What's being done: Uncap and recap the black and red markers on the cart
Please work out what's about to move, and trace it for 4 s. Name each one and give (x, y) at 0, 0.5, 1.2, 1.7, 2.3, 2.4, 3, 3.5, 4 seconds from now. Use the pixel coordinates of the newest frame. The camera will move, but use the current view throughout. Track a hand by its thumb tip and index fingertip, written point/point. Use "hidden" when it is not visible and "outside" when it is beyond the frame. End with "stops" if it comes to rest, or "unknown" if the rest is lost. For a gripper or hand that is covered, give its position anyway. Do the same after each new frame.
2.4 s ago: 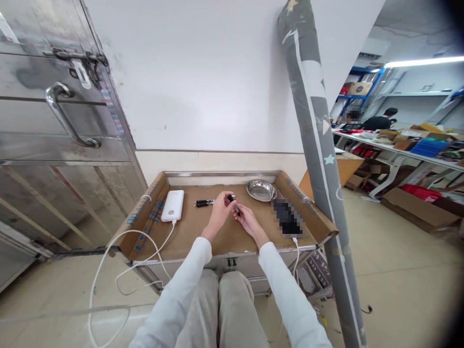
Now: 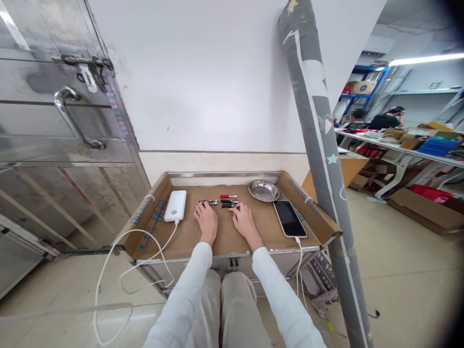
black marker: (208, 204) (211, 202) (228, 206) (227, 205) (230, 206) (232, 207) stops
left hand: (209, 209)/(208, 205) (215, 207)/(214, 206) (226, 209)/(224, 201) (220, 206)/(220, 202) (226, 210)/(227, 208) (229, 212)/(231, 212) (233, 217)/(236, 218) (228, 214)/(232, 213) (230, 214)/(233, 214)
right hand: (236, 214)/(230, 211) (241, 211)/(236, 206) (234, 213)/(228, 205) (238, 209)/(234, 208) (241, 208)/(238, 207) (242, 208)/(239, 206) (238, 210)/(233, 208) (239, 211)/(236, 207) (239, 211)/(238, 207)

